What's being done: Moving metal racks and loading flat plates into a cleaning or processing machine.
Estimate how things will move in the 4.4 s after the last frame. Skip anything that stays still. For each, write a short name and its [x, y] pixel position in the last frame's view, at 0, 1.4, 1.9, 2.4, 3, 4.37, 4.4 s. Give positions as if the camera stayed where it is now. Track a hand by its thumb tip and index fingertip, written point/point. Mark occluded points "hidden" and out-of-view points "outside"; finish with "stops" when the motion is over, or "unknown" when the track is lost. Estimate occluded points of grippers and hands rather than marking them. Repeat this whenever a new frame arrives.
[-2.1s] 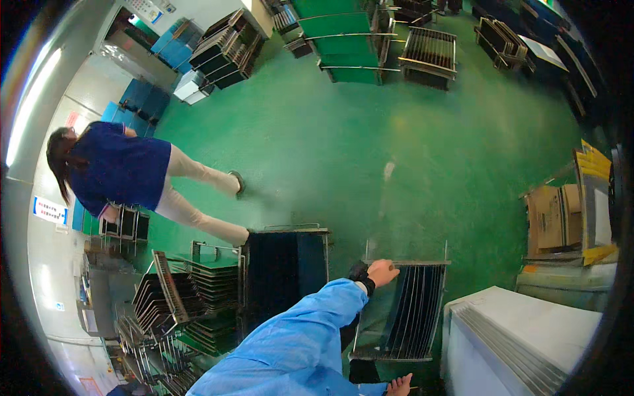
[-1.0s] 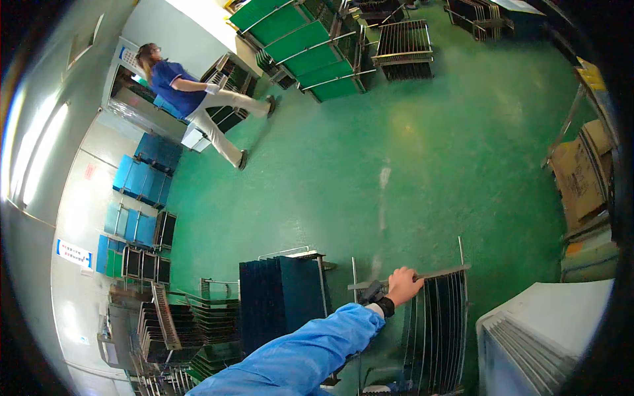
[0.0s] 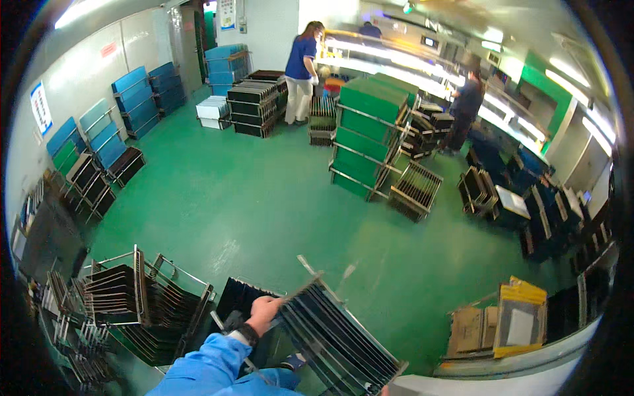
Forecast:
metal rack of blue plates: [327, 342] outside outside hidden hidden hidden hidden
right hand: [388, 387]/[380, 388] [215, 368]/[219, 367] [125, 348]/[136, 354] [100, 359]/[108, 360] [89, 386]/[93, 386] unknown

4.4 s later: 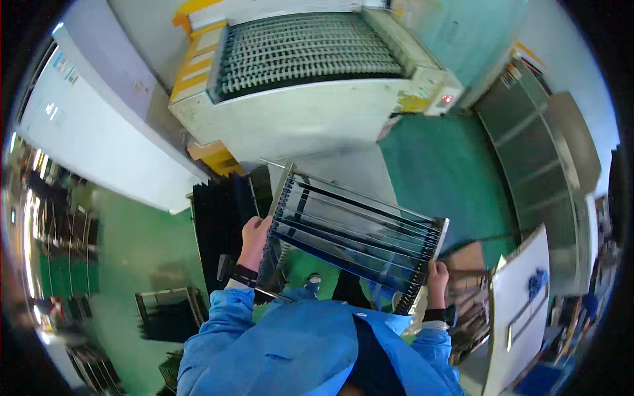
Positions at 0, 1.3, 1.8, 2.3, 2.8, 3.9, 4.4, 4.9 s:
metal rack of blue plates: [352, 236] [322, 170] stops
metal rack of large dark teal plates: [170, 315] [170, 315] [170, 315] [170, 315] [170, 315] [170, 315] [175, 326] [180, 327]
left hand: [269, 219]/[267, 229] [300, 262]/[297, 263] [353, 324]/[352, 320] [297, 365]/[301, 359] [227, 383]/[232, 379] [193, 368]/[196, 365] [213, 351]/[219, 345] [206, 343]/[207, 340]
right hand: [430, 262]/[430, 268] [408, 189]/[405, 174] [370, 270]/[368, 266] [302, 313]/[307, 310] [220, 298]/[225, 297] [169, 299]/[174, 298] [192, 294]/[197, 289] [193, 295]/[192, 286]

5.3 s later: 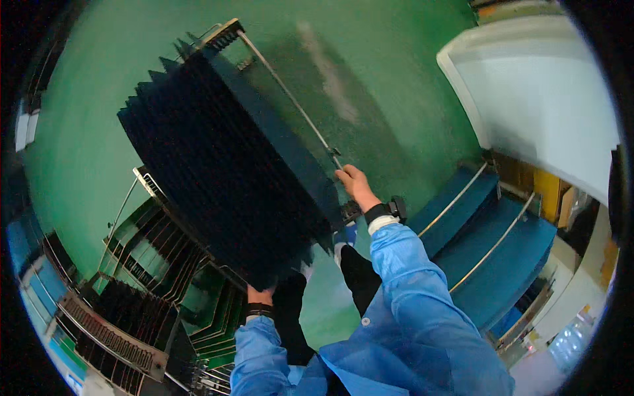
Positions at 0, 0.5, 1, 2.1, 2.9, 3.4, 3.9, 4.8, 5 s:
metal rack of large dark teal plates: [233, 163] [338, 154] [414, 166] [458, 205] stops
metal rack of black copper-edged plates: [119, 332] [119, 332] [119, 332] [119, 332] [148, 343] [178, 351] [302, 391] outside outside
left hand: [273, 280]/[256, 268] [284, 266]/[279, 252] [314, 236]/[313, 235] [269, 387]/[272, 380] outside/[175, 386] [192, 392]/[196, 387] outside outside outside
right hand: [337, 172]/[341, 176] [391, 222]/[390, 224] [401, 245]/[394, 245] [375, 251]/[379, 258] [141, 332]/[148, 313] [174, 338]/[188, 330] [425, 375]/[429, 371] outside outside

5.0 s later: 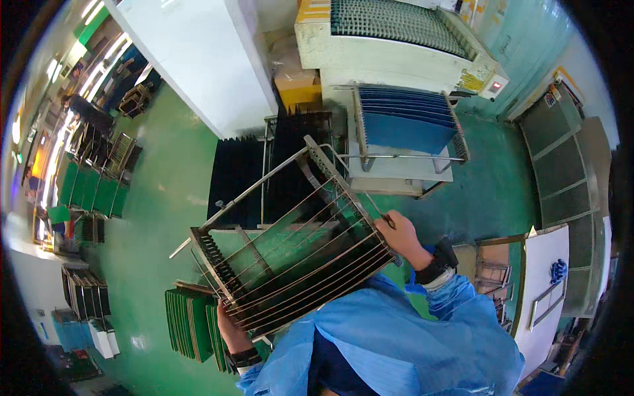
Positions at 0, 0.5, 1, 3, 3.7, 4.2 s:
metal rack of black copper-edged plates: [295, 243] [397, 145] [433, 97] [367, 99] [280, 150] [282, 138]
left hand: [218, 303]/[226, 302] [300, 186]/[303, 177] [359, 89]/[366, 89] [293, 152]/[291, 152] [258, 222]/[265, 215] [268, 204]/[279, 203]
right hand: [378, 223]/[387, 223] [465, 160]/[464, 162] [490, 126]/[487, 131] [405, 46]/[403, 50] [273, 90]/[272, 92] [278, 79]/[278, 79]

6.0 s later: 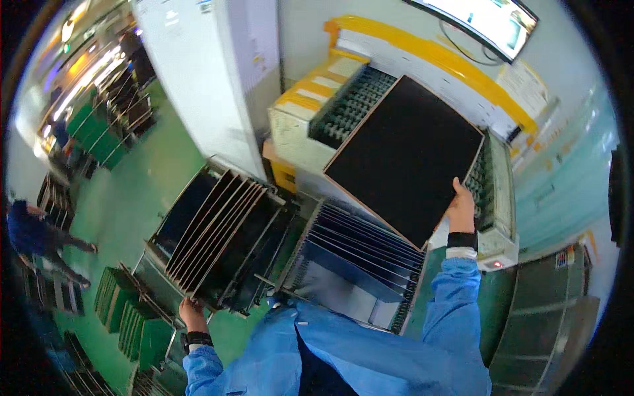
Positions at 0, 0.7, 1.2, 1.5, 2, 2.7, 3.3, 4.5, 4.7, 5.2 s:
metal rack of black copper-edged plates: [220, 241] [218, 241] [214, 241] [216, 239] [212, 240] [213, 240] [207, 241] [222, 240] stops
black copper-edged plate: [404, 160] [382, 135] [387, 122] [387, 122] [387, 122] [391, 114] [397, 99] stops
black copper-edged plate: [406, 162] [368, 142] [423, 161] [450, 167] [453, 160] [456, 136] stops
left hand: [189, 297]/[189, 296] [191, 310]/[188, 306] [192, 305]/[187, 301] [189, 304]/[185, 301] [189, 304]/[185, 301] [192, 305]/[188, 302] [190, 307]/[188, 303] [200, 304]/[191, 302] [203, 304]/[197, 301] [206, 303]/[203, 299]
right hand: [451, 184]/[448, 181] [414, 149]/[413, 141] [472, 165]/[475, 166] [453, 176]/[464, 168] [433, 165]/[440, 154] [402, 149]/[409, 137] [414, 142]/[422, 133] [293, 213]/[288, 203] [248, 244]/[237, 233] [241, 252]/[236, 247]

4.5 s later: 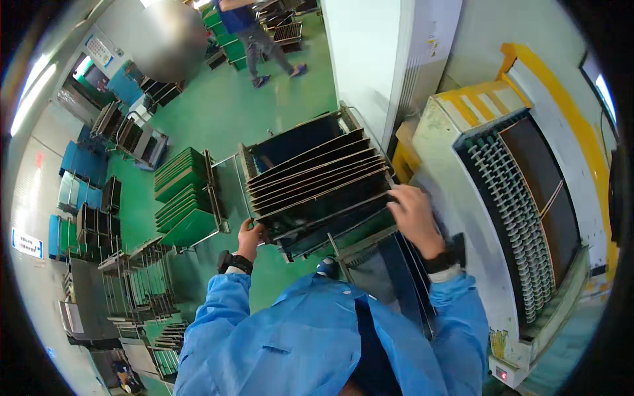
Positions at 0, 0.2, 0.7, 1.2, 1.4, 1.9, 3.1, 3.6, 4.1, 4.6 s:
metal rack of black copper-edged plates: [317, 183] [320, 181] [322, 183] [321, 180] [322, 180] [312, 170] stops
black copper-edged plate: hidden hidden hidden [314, 209] [293, 201] [391, 124] [479, 275] [497, 224] [510, 194] [522, 184]
black copper-edged plate: hidden hidden hidden [313, 204] [292, 198] [392, 121] [479, 277] [517, 282] [540, 283] [548, 270]
left hand: [260, 225]/[253, 218] [263, 227]/[259, 221] [267, 228]/[265, 223] [264, 223]/[264, 219] [260, 216]/[257, 211] [250, 196]/[247, 189] [421, 245]/[421, 245] [447, 188]/[447, 188] [475, 208]/[481, 182] [492, 219]/[500, 192]
right hand: [401, 204]/[402, 192] [343, 205]/[340, 189] [331, 207]/[329, 200] [332, 201]/[329, 201] [327, 184]/[323, 184] [454, 170]/[453, 145] [455, 340]/[454, 333] [505, 336]/[506, 331] [502, 311]/[523, 312] [515, 289]/[531, 288]

